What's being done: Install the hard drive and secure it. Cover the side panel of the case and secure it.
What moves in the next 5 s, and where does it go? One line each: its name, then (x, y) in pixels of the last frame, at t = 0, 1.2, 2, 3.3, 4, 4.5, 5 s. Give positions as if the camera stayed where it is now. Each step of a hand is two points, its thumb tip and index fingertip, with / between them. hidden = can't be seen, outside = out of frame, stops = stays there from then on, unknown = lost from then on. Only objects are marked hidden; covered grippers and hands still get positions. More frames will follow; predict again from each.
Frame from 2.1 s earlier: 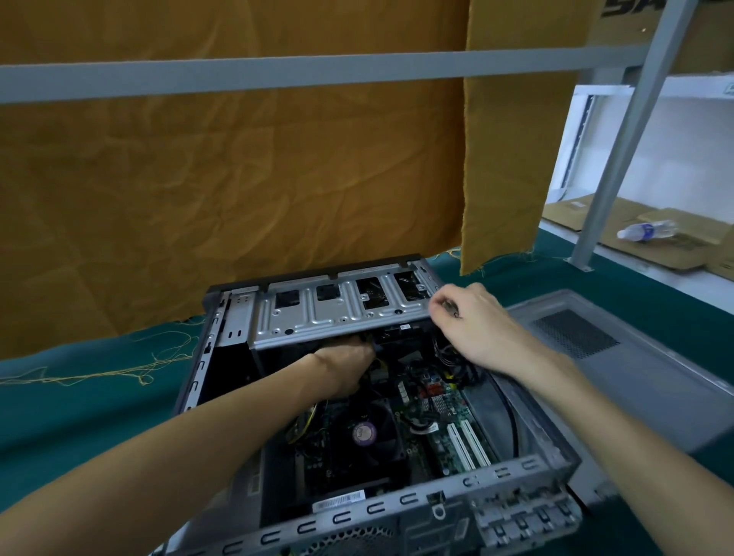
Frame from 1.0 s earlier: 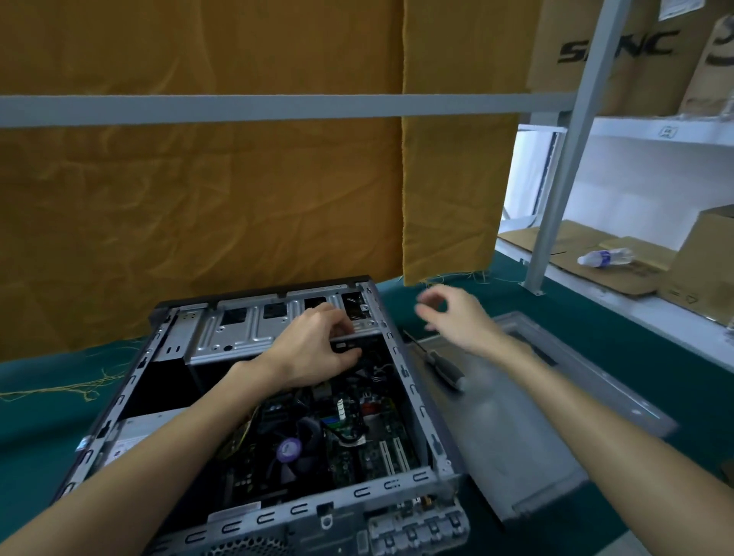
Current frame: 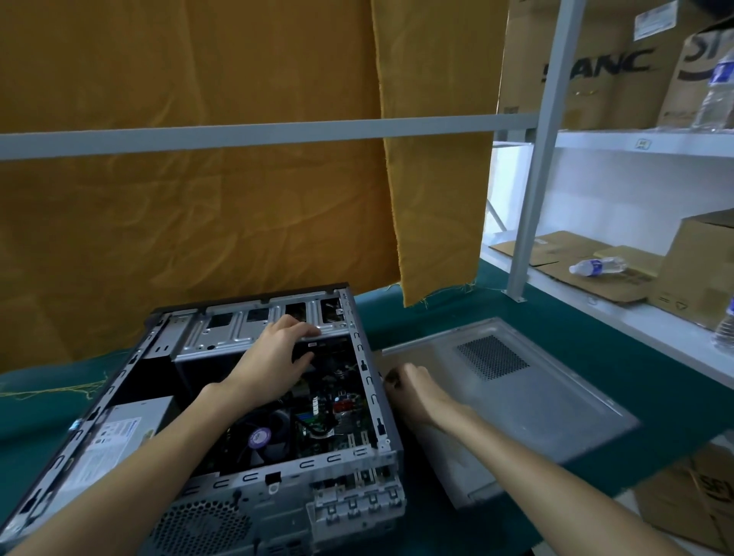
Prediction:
dark gray case side panel: (499, 401) (499, 401) (499, 401) (510, 372) (305, 200) (295, 180) (285, 207)
left hand: (311, 352)/(317, 330) (321, 438)/(320, 427) (315, 432)/(313, 411) (361, 334)/(369, 347) (283, 271)/(333, 314) (306, 305)/(356, 333) (222, 302)/(247, 286)
right hand: (386, 379)/(394, 402) (298, 421)/(297, 389) (348, 423)/(352, 407) (486, 398)/(464, 380) (285, 212)/(278, 236) (234, 209)/(244, 255) (275, 217)/(271, 199)

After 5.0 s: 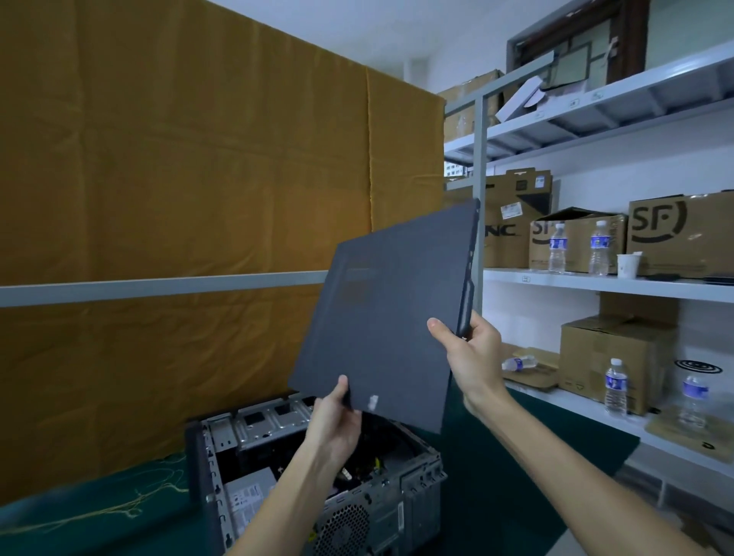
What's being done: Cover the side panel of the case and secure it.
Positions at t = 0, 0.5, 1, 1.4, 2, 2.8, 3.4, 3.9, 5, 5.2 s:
dark gray case side panel: (390, 321) (341, 428) (312, 460) (312, 463) (330, 471) (334, 483) (336, 473) (334, 467) (306, 464) (311, 472)
left hand: (349, 379)/(351, 371) (262, 424)/(257, 411) (224, 456)/(210, 466) (222, 453)/(214, 472) (242, 451)/(233, 438) (263, 407)/(246, 408) (263, 407)/(247, 417) (266, 401)/(250, 414) (208, 489)/(209, 476) (207, 490)/(211, 480)
right hand: (429, 324)/(433, 316) (426, 396)/(447, 408) (392, 425)/(414, 424) (390, 420)/(406, 446) (373, 440)/(375, 416) (339, 398)/(349, 382) (330, 395)/(346, 393) (328, 390)/(345, 392) (247, 474)/(246, 457) (249, 507)/(256, 496)

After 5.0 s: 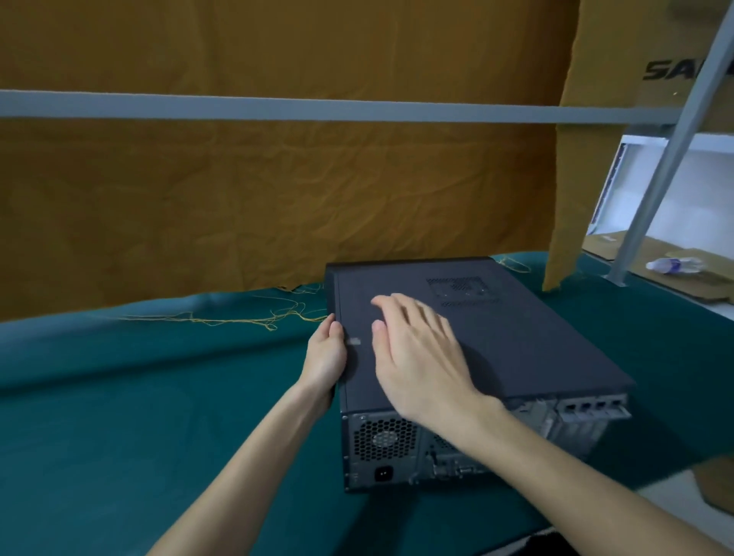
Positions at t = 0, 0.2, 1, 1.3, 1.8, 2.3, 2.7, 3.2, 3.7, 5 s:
dark gray case side panel: (464, 327) (463, 328) (463, 331) (463, 331) (455, 331) (444, 354) (453, 360) (446, 357) (443, 333) (435, 329)
left hand: (335, 324)/(334, 313) (335, 325)/(336, 317) (325, 279)/(339, 288) (329, 292)/(349, 300) (333, 309)/(346, 308) (404, 278)/(395, 270) (416, 266)/(402, 261) (465, 288)/(454, 277) (476, 308)/(465, 299) (558, 330)/(540, 321)
right hand: (379, 320)/(375, 304) (380, 350)/(384, 342) (337, 267)/(345, 259) (342, 265)/(346, 260) (347, 324)/(350, 304) (455, 269)/(464, 260) (462, 250)/(477, 267) (481, 264)/(484, 260) (539, 321)/(525, 321) (582, 363)/(586, 364)

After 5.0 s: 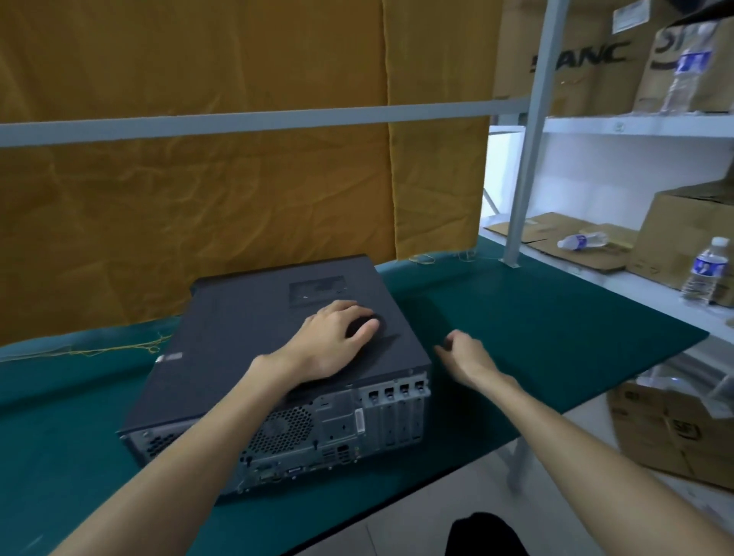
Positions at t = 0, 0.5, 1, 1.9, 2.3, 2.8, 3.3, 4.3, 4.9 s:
gray and white screwdriver: hidden (398, 328) (413, 294) (387, 294) (399, 252) (342, 270) (304, 315) (229, 545) (233, 538)
small dark screw: hidden hidden hidden hidden hidden hidden hidden (180, 432) (207, 444)
left hand: (374, 320)/(373, 312) (383, 291)/(391, 284) (374, 273)/(380, 269) (375, 273)/(380, 267) (367, 247)/(378, 250) (307, 269)/(332, 267) (213, 320)/(218, 321) (177, 410)/(203, 421) (220, 430)/(245, 429)
right hand: (436, 347)/(446, 346) (400, 329)/(407, 334) (405, 303)/(411, 302) (383, 302)/(388, 303) (371, 253)/(372, 256) (300, 266)/(311, 271) (283, 333)/(301, 334) outside/(225, 538) (218, 548)/(242, 536)

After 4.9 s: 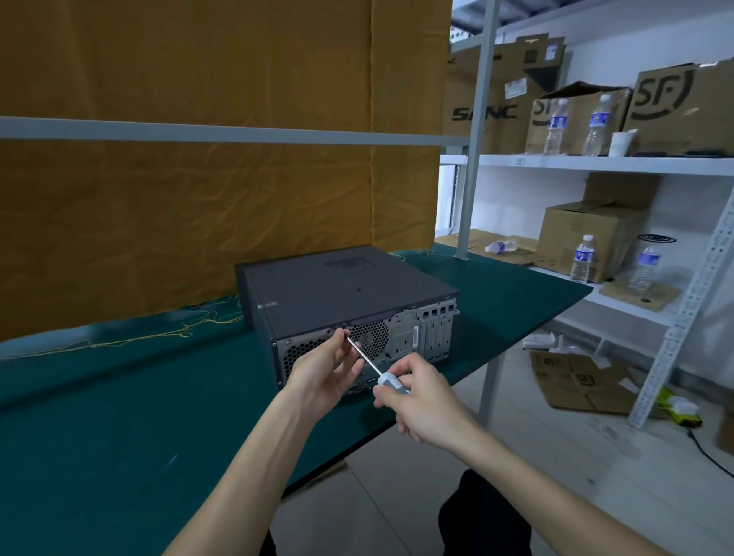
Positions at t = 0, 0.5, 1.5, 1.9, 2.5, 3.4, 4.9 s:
gray and white screwdriver: (385, 378) (375, 370) (374, 364) (374, 363) (373, 363) (369, 357) (420, 267)
left hand: (348, 330)/(357, 334) (345, 333)/(350, 338) (353, 335)/(370, 337) (356, 336)/(372, 339) (363, 332)/(369, 341) (352, 327)/(368, 343) (359, 288)/(355, 283)
right hand: (378, 385)/(389, 378) (366, 376)/(380, 372) (368, 365)/(373, 378) (373, 362)/(378, 380) (367, 379)/(389, 367) (371, 367)/(386, 362) (414, 268)/(420, 292)

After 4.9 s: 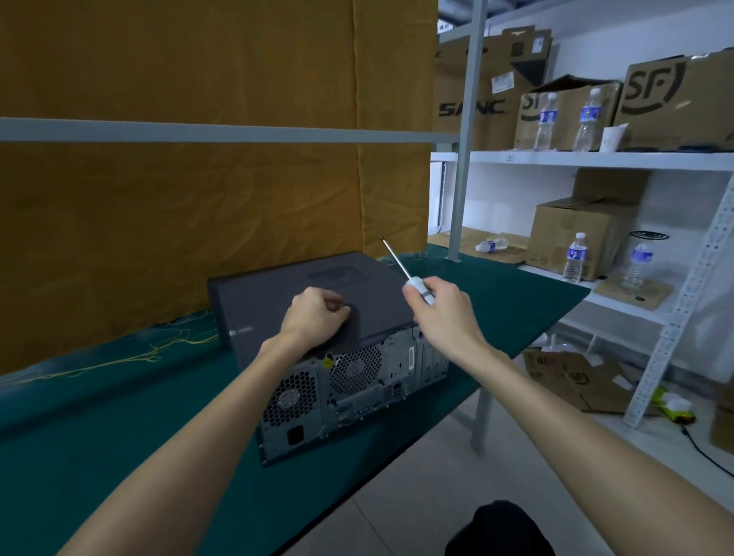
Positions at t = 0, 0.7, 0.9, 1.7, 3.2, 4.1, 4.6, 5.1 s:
gray and white screwdriver: (415, 283) (383, 284) (384, 284) (508, 335) (501, 344) stops
small dark screw: hidden (331, 256) (332, 255) (450, 300) (467, 320) hidden hidden hidden
left hand: (347, 306)/(342, 299) (325, 253)/(332, 259) (327, 249)/(333, 255) (444, 297)/(453, 303) (458, 321)/(475, 320) (469, 324)/(473, 329) (479, 320)/(483, 329) (469, 316)/(474, 325)
right hand: (409, 285)/(417, 311) (379, 286)/(372, 287) (379, 286)/(373, 288) (503, 342)/(530, 359) (496, 344)/(512, 350) (492, 346)/(500, 357) (504, 361)/(522, 343) (496, 350)/(511, 350)

